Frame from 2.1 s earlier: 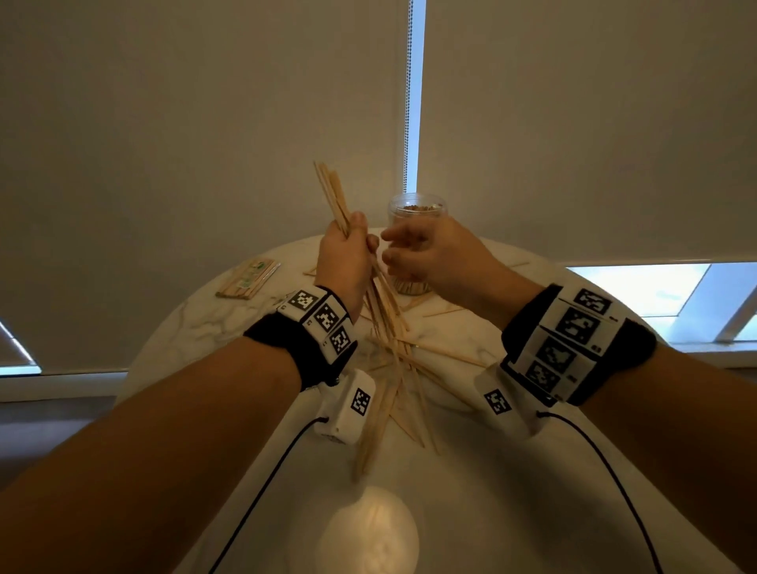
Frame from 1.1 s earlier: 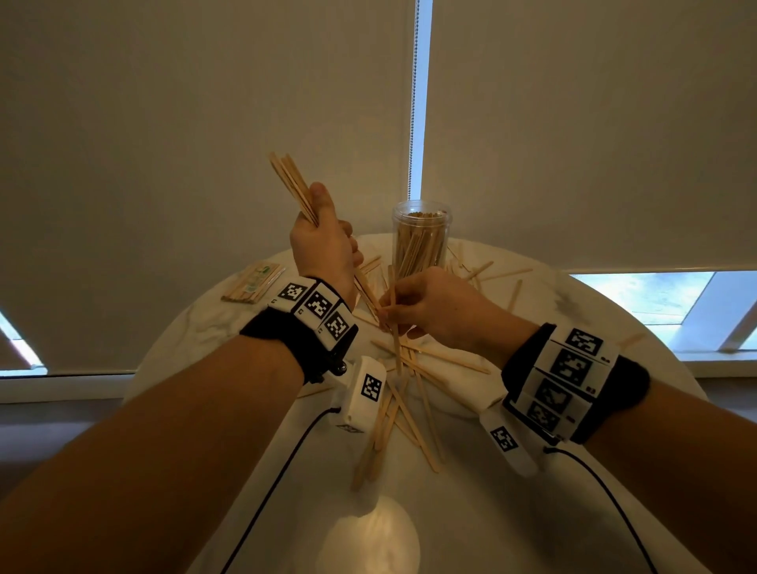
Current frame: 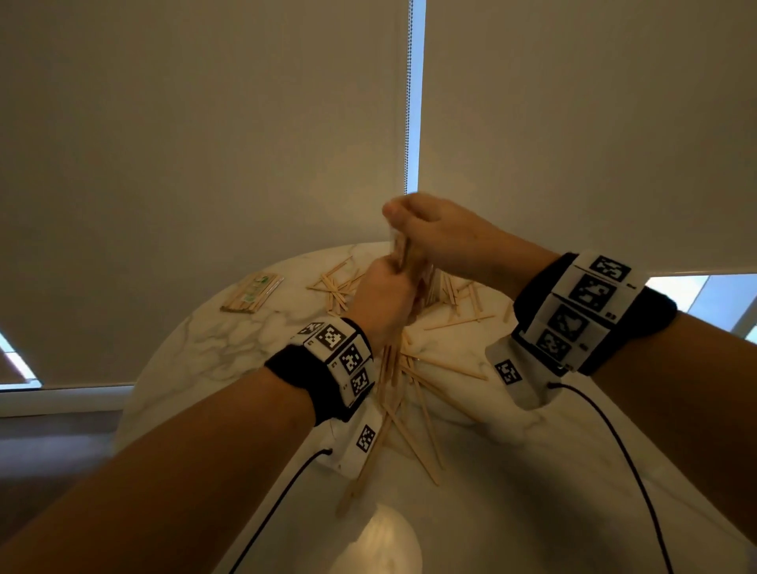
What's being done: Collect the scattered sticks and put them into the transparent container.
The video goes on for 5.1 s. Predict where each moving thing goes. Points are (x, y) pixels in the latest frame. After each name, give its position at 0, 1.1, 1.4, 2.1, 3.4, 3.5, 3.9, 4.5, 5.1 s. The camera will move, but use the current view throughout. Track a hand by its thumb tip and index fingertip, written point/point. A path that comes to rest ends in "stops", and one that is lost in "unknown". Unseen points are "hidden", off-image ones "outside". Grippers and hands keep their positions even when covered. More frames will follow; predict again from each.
bundle of wooden sticks: (400, 266) (387, 249) (390, 266) (396, 281) hidden hidden hidden hidden hidden
left hand: (428, 245)/(426, 276) (396, 224)/(417, 241) (326, 169)/(345, 195) (400, 258)/(392, 280) (429, 250)/(416, 229) (431, 253)/(404, 229) (370, 258)/(350, 254) (372, 305)/(364, 291) (376, 356)/(347, 324)
right hand: (390, 203)/(384, 215) (393, 278)/(393, 299) (407, 292)/(417, 309) (398, 262)/(423, 286) (398, 215)/(398, 225) (417, 188)/(413, 199) (440, 254)/(444, 257) (451, 301)/(466, 301) (484, 288)/(489, 274)

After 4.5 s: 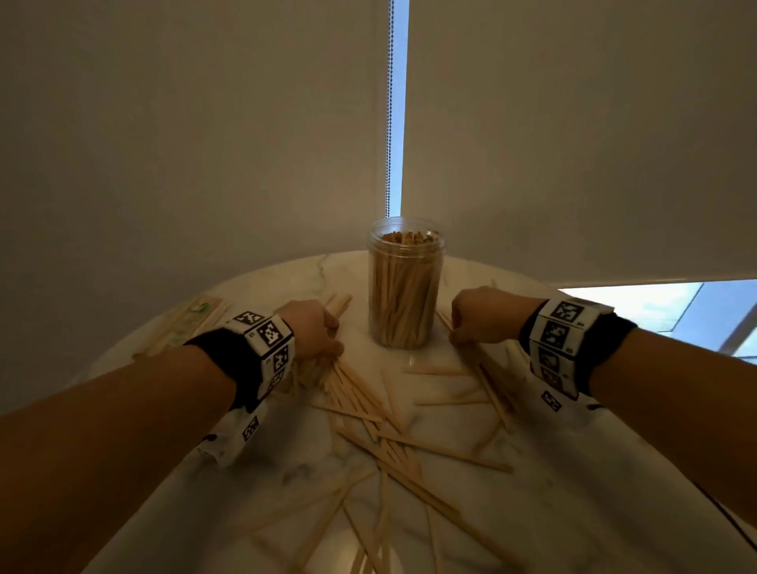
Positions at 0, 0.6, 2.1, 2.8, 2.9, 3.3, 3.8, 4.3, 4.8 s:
bundle of wooden sticks: hidden hidden (484, 523) (511, 495) (512, 494) (531, 473) (421, 351) (350, 303) (349, 248)
left hand: (347, 347)/(336, 323) (351, 436)/(311, 378) outside outside outside (347, 471)/(336, 496) (460, 309)/(457, 350) (331, 248)/(357, 276) (352, 198)/(364, 253)
right hand: (451, 337)/(469, 334) (494, 321)/(498, 299) (430, 480)/(500, 515) (509, 503)/(529, 512) (516, 508)/(533, 512) (525, 483)/(534, 483) (424, 374)/(409, 366) (377, 341)/(388, 342) (389, 353)/(385, 352)

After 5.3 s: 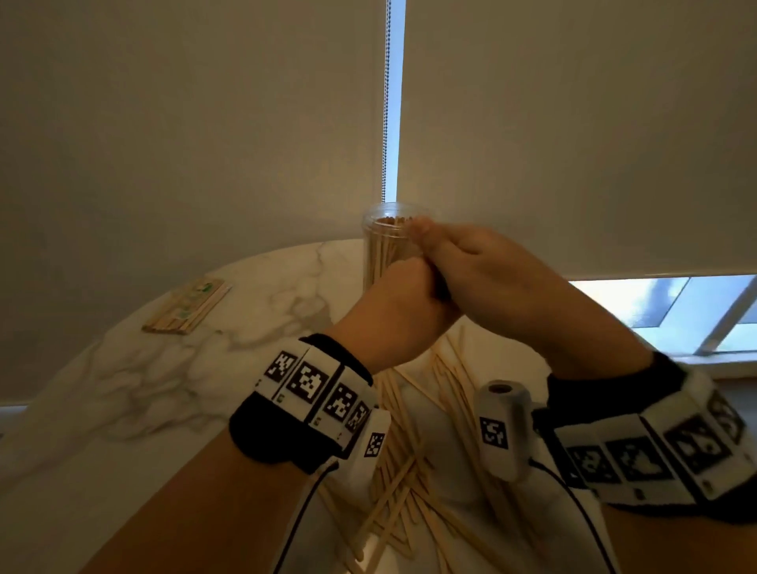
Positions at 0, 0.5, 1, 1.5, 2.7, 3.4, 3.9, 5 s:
bundle of wooden sticks: (348, 240) (351, 259) (395, 259) (386, 241) hidden hidden hidden hidden
bundle of wooden sticks: hidden hidden hidden hidden hidden (464, 429) (471, 437) (463, 387)
left hand: (465, 288)/(460, 315) (308, 168)/(320, 217) (337, 172)/(372, 196) (340, 194)/(351, 184) (411, 274)/(359, 239) (356, 432)/(311, 416) (359, 407)/(327, 393) (329, 341)/(336, 363)
right hand: (419, 210)/(397, 258) (351, 339)/(358, 320) (387, 274)/(427, 314) (427, 228)/(405, 247) (397, 178)/(412, 187) (432, 419)/(463, 431) (453, 433)/(477, 441) (456, 379)/(460, 384)

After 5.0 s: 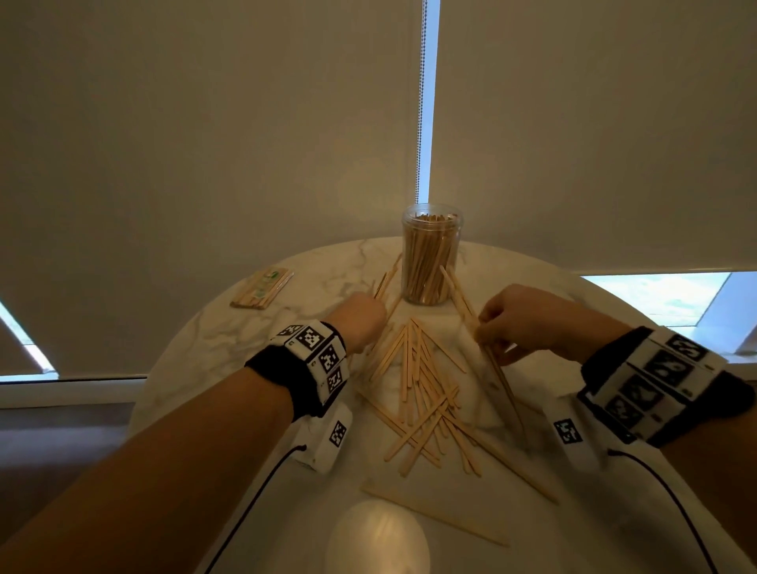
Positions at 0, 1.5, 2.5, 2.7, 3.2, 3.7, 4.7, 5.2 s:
bundle of wooden sticks: (483, 343) (473, 213) (376, 214) (378, 212) (411, 199) (406, 241) (456, 249) (447, 251)
left hand: (378, 310)/(384, 328) (473, 217)/(488, 240) (358, 179)/(378, 193) (363, 183)/(379, 195) (415, 191)/(443, 198) (356, 167)/(385, 174) (450, 224)/(451, 239) (445, 209)/(440, 233)
right hand: (477, 336)/(481, 341) (502, 144)/(531, 104) (409, 265)/(403, 272) (407, 258)/(400, 260) (417, 228)/(411, 218) (425, 263)/(430, 274) (463, 256)/(469, 257) (447, 258)/(461, 263)

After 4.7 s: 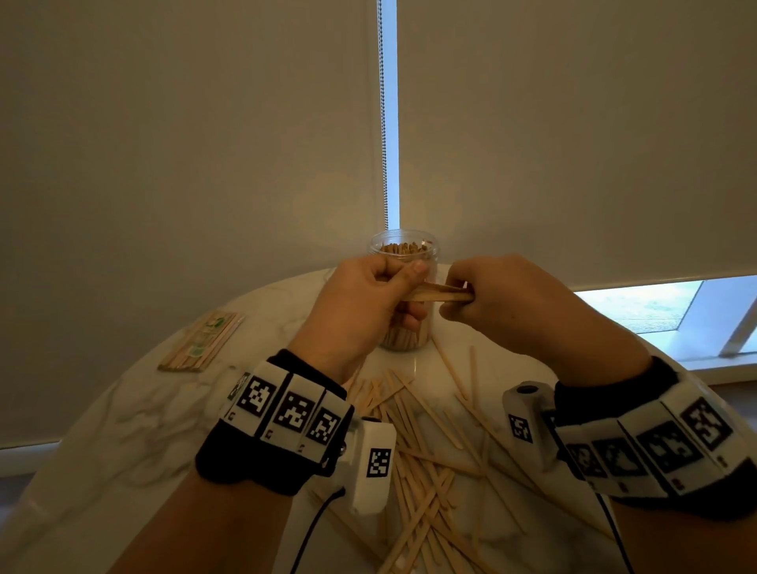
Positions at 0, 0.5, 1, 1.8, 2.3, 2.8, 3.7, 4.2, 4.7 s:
bundle of wooden sticks: (433, 292) (422, 297) (401, 291) (402, 249) hidden hidden hidden hidden hidden
bundle of wooden sticks: hidden hidden hidden hidden hidden (405, 458) (464, 467) (463, 473) (463, 479)
left hand: (423, 263)/(425, 281) (415, 246)/(411, 275) (385, 253)/(389, 298) (421, 281)/(382, 243) (394, 331)/(350, 314) (358, 455)/(333, 433) (360, 427)/(343, 413) (343, 429)/(331, 410) (334, 429)/(330, 416)
right hand: (442, 300)/(449, 301) (422, 303)/(441, 308) (418, 267)/(420, 300) (380, 224)/(399, 222) (429, 236)/(444, 251) (385, 490)/(430, 459) (445, 473)/(474, 458) (450, 493)/(471, 472) (451, 484)/(472, 476)

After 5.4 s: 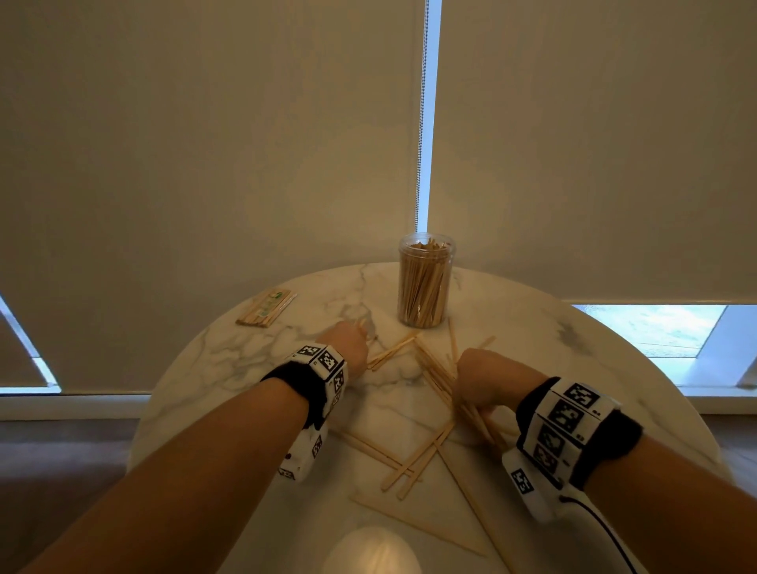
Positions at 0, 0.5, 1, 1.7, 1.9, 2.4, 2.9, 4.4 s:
bundle of wooden sticks: (459, 396) (455, 346) (410, 297) (365, 258) (363, 252) (371, 232) (441, 256) (427, 248)
left hand: (354, 338)/(350, 346) (365, 309)/(374, 313) (425, 257)/(433, 279) (356, 218)/(366, 233) (351, 205)/(364, 229) (375, 201)/(384, 232) (460, 264)/(440, 289) (373, 193)/(405, 217)
right hand: (467, 391)/(471, 403) (449, 350)/(452, 354) (408, 299)/(404, 304) (398, 310)/(402, 312) (395, 311)/(395, 311) (392, 299)/(389, 304) (499, 170)/(496, 159) (467, 215)/(476, 257)

